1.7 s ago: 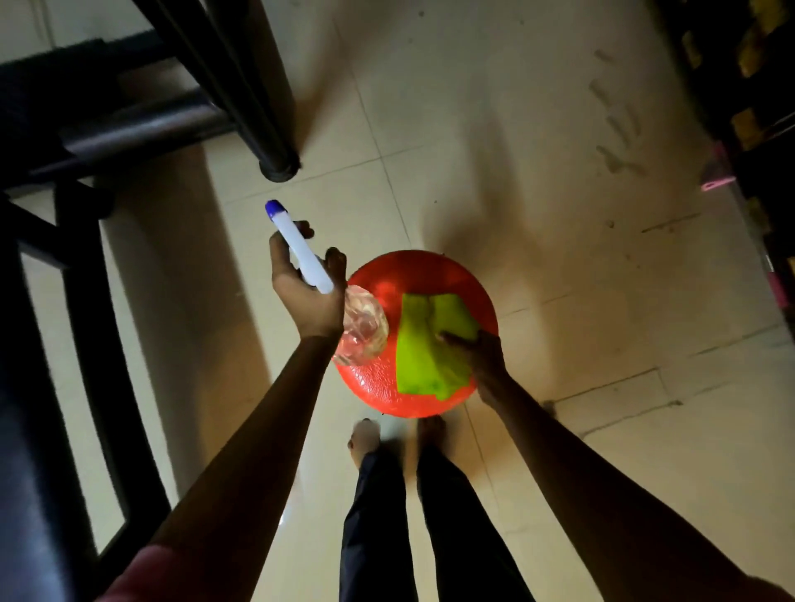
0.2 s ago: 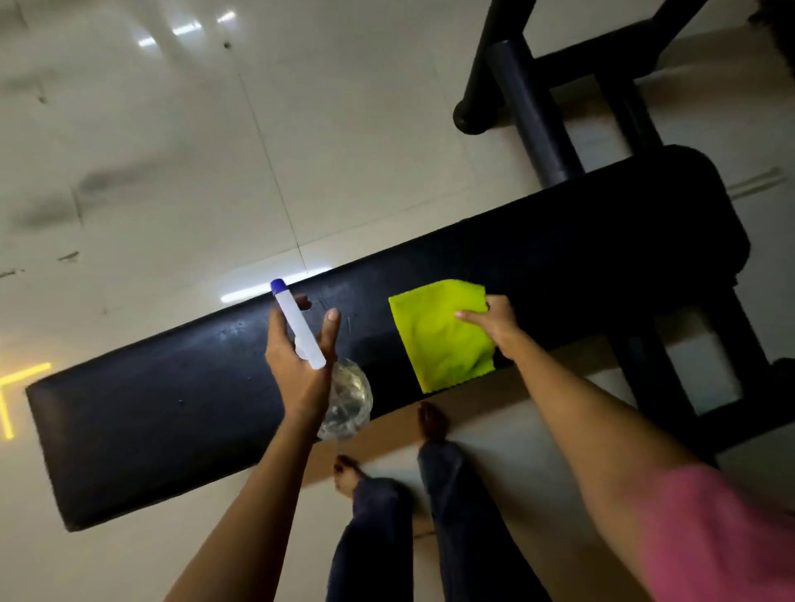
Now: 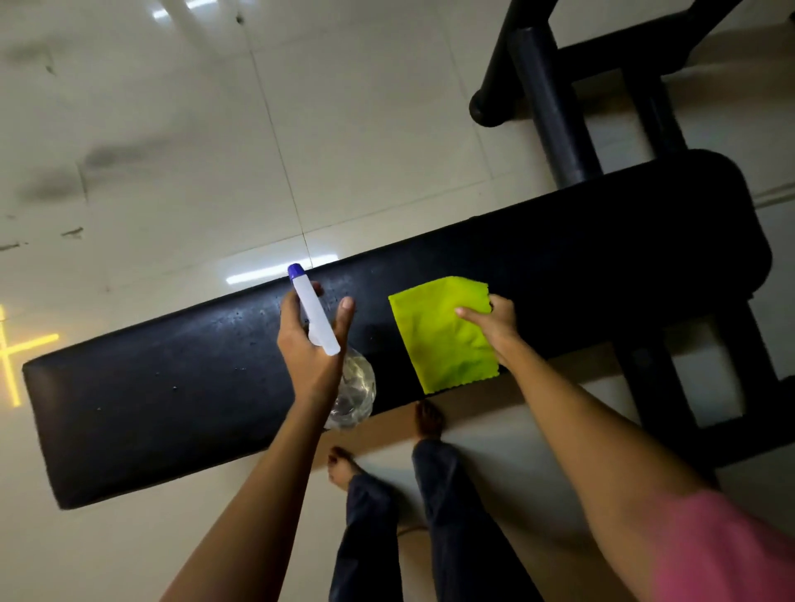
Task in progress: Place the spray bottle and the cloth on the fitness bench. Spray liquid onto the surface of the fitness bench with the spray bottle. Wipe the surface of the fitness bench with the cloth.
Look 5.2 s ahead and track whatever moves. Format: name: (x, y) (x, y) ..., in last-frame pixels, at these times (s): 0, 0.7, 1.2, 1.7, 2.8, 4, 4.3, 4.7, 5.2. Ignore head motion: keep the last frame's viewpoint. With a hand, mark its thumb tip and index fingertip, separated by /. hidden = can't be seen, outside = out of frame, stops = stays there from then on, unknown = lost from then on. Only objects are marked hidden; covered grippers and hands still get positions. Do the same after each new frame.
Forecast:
clear spray bottle with white and blue trigger: (344, 372) (327, 381) (196, 512) (178, 537) (323, 407) (414, 301) stops
lime green cloth: (443, 333) (438, 315) (472, 296) (472, 296) (448, 302) (515, 316) (518, 340) (424, 430) (133, 446)
left hand: (347, 294)/(323, 285) (327, 296)/(302, 293) (152, 428)/(132, 441) (138, 459)/(130, 484) (335, 331)/(321, 325) (460, 290)/(375, 240) (418, 366)/(386, 350) (380, 459)/(403, 445) (67, 499)/(57, 491)
right hand: (458, 316)/(468, 310) (434, 317)/(466, 273) (256, 422)/(248, 354) (268, 432)/(246, 370) (431, 313)/(487, 281) (542, 325)/(552, 318) (539, 356)/(542, 345) (424, 477)/(418, 462) (174, 461)/(198, 433)

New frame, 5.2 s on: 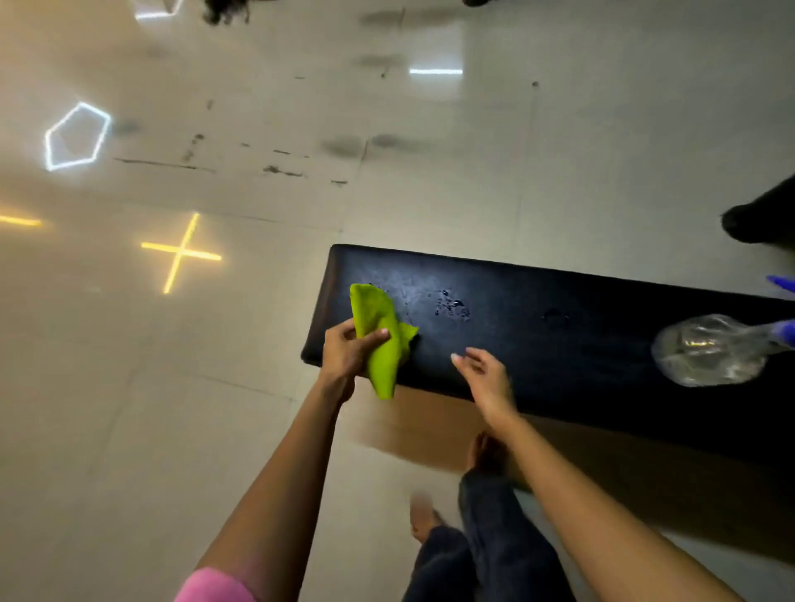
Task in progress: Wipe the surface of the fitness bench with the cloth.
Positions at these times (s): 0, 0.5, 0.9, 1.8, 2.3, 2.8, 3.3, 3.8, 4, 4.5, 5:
lime green cloth: (379, 338) (382, 321) (375, 319) (358, 295) (355, 297) (355, 310) (344, 334) (352, 350) (373, 333) (366, 303) (376, 302)
left hand: (389, 337)/(385, 328) (352, 307)/(335, 292) (377, 265)/(340, 269) (376, 253)/(336, 240) (371, 260)/(330, 244) (373, 269)/(332, 254) (358, 287)/(311, 284) (376, 311)/(329, 298) (398, 294)/(353, 279) (388, 263)/(346, 249) (415, 273)/(376, 248)
right hand: (453, 357)/(463, 348) (429, 308)/(445, 287) (430, 305)/(449, 285) (432, 304)/(448, 282) (432, 306)/(448, 283) (432, 309)/(447, 281) (430, 305)/(447, 280) (432, 310)/(447, 281) (434, 310)/(449, 282) (433, 310)/(447, 282) (460, 297)/(480, 272)

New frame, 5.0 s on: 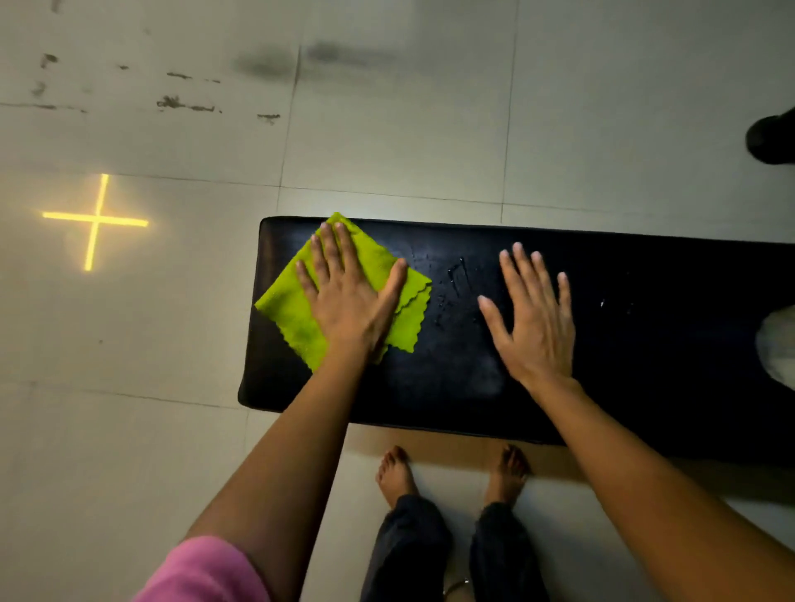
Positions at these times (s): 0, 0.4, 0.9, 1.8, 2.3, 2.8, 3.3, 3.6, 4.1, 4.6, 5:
lime green cloth: (345, 293) (371, 325) (410, 325) (418, 304) (416, 335) (438, 329) (456, 335) (505, 314) (494, 336) (499, 341) (505, 342)
left hand: (404, 259)/(337, 222) (437, 319)/(383, 262) (483, 329)/(435, 267) (493, 291)/(428, 245) (483, 307)/(408, 271) (508, 303)/(437, 264) (534, 331)/(488, 267) (596, 317)/(560, 254) (580, 345)/(548, 280) (595, 359)/(540, 282) (394, 289)/(369, 250)
right hand: (482, 295)/(507, 250) (546, 313)/(573, 271) (544, 316)/(571, 271) (544, 315)/(569, 269) (546, 316)/(571, 270) (581, 336)/(606, 286) (600, 336)/(630, 287) (598, 338)/(626, 290) (598, 337)/(625, 289) (597, 337)/(623, 290) (611, 327)/(634, 283)

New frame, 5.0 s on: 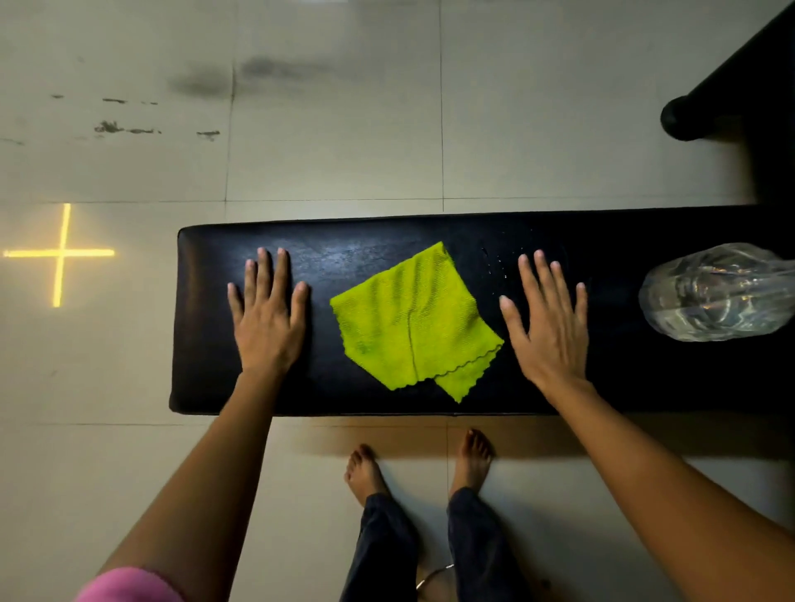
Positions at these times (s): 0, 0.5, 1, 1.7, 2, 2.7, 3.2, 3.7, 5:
lime green cloth: (416, 323) (425, 310) (466, 283) (520, 305) (514, 290) (512, 288) (538, 271) (562, 269) (540, 376)
left hand: (305, 282)/(280, 248) (304, 286)/(279, 251) (303, 287)/(276, 250) (399, 262)/(376, 226) (400, 263)/(375, 227) (403, 262)/(377, 226) (402, 263)/(378, 225) (402, 262)/(376, 225) (426, 271)/(394, 232)
right hand: (503, 297)/(525, 255) (356, 298)/(388, 256) (397, 279)/(431, 235) (465, 301)/(498, 261) (452, 290)/(487, 247) (464, 254)/(509, 219) (489, 243)/(529, 208) (513, 240)/(558, 209) (501, 364)/(529, 324)

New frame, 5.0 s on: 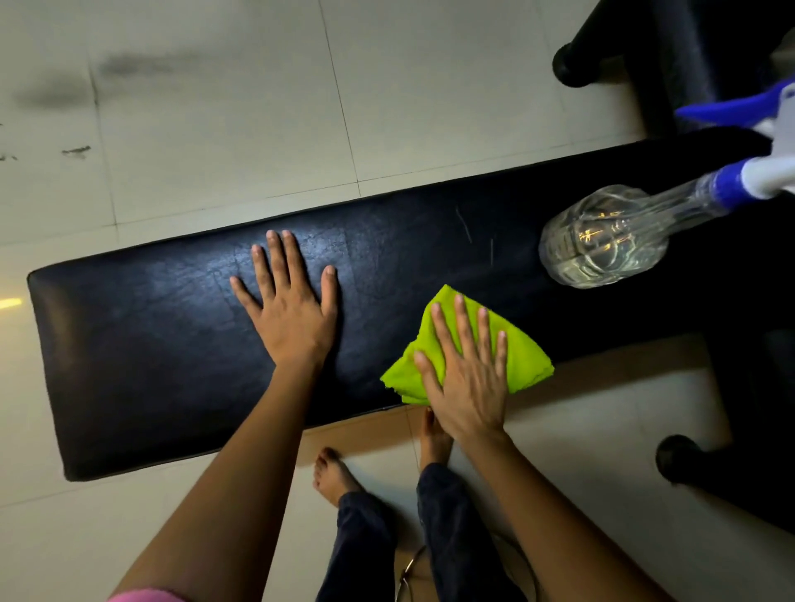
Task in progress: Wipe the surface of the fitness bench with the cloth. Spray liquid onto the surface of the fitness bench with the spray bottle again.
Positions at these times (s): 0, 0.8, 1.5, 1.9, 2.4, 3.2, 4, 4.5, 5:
clear spray bottle with white and blue trigger: (646, 221) (646, 221) (646, 221) (646, 221) (605, 226) (622, 313) (658, 386) (766, 329) outside
lime green cloth: (466, 350) (484, 296) (443, 315) (447, 313) stops
left hand: (326, 269)/(283, 233) (330, 270)/(285, 235) (327, 271)/(284, 235) (413, 277)/(389, 229) outside/(706, 78) outside/(753, 164) outside/(781, 301) outside outside
right hand: (420, 349)/(442, 303) (428, 278)/(464, 234) (386, 307)/(410, 253) (431, 326)/(444, 269) (662, 312)/(692, 255) (678, 302)/(699, 238) (794, 276)/outside outside outside

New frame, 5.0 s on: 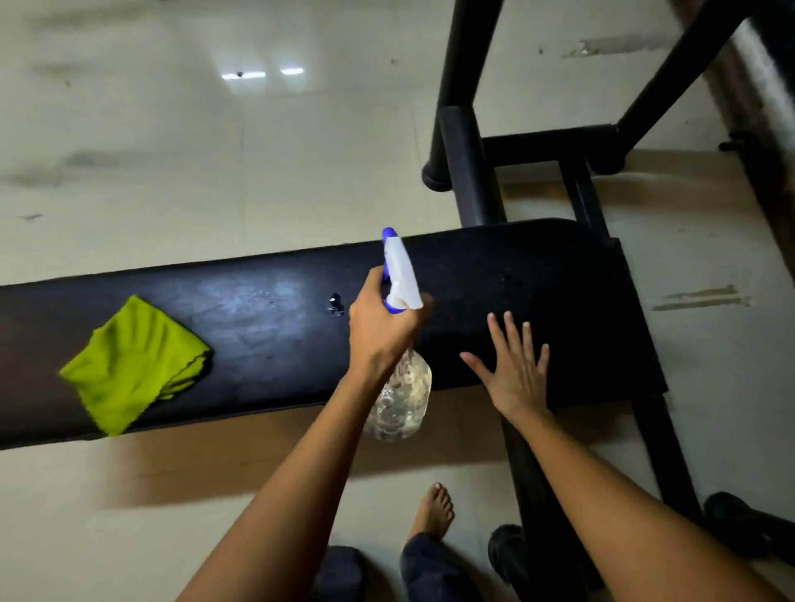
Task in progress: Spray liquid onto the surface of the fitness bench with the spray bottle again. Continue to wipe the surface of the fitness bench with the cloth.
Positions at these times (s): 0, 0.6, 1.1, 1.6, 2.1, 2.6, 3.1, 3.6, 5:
clear spray bottle with white and blue trigger: (400, 370) outside outside outside outside outside outside hidden hidden
lime green cloth: (134, 362) (134, 362) (134, 362) (134, 362) (134, 362) (140, 359) (172, 352) (278, 319) (254, 320)
left hand: (428, 298)/(410, 285) outside outside outside outside (136, 315)/(113, 308) (207, 321)/(191, 321) (331, 295)/(326, 263) (290, 307)/(270, 275)
right hand: (463, 352)/(494, 311) (27, 415)/(80, 385) outside/(32, 376) outside (23, 373)/(37, 320) (252, 341)/(297, 307) (301, 330)/(332, 291) (367, 320)/(392, 295) (386, 312)/(404, 282)

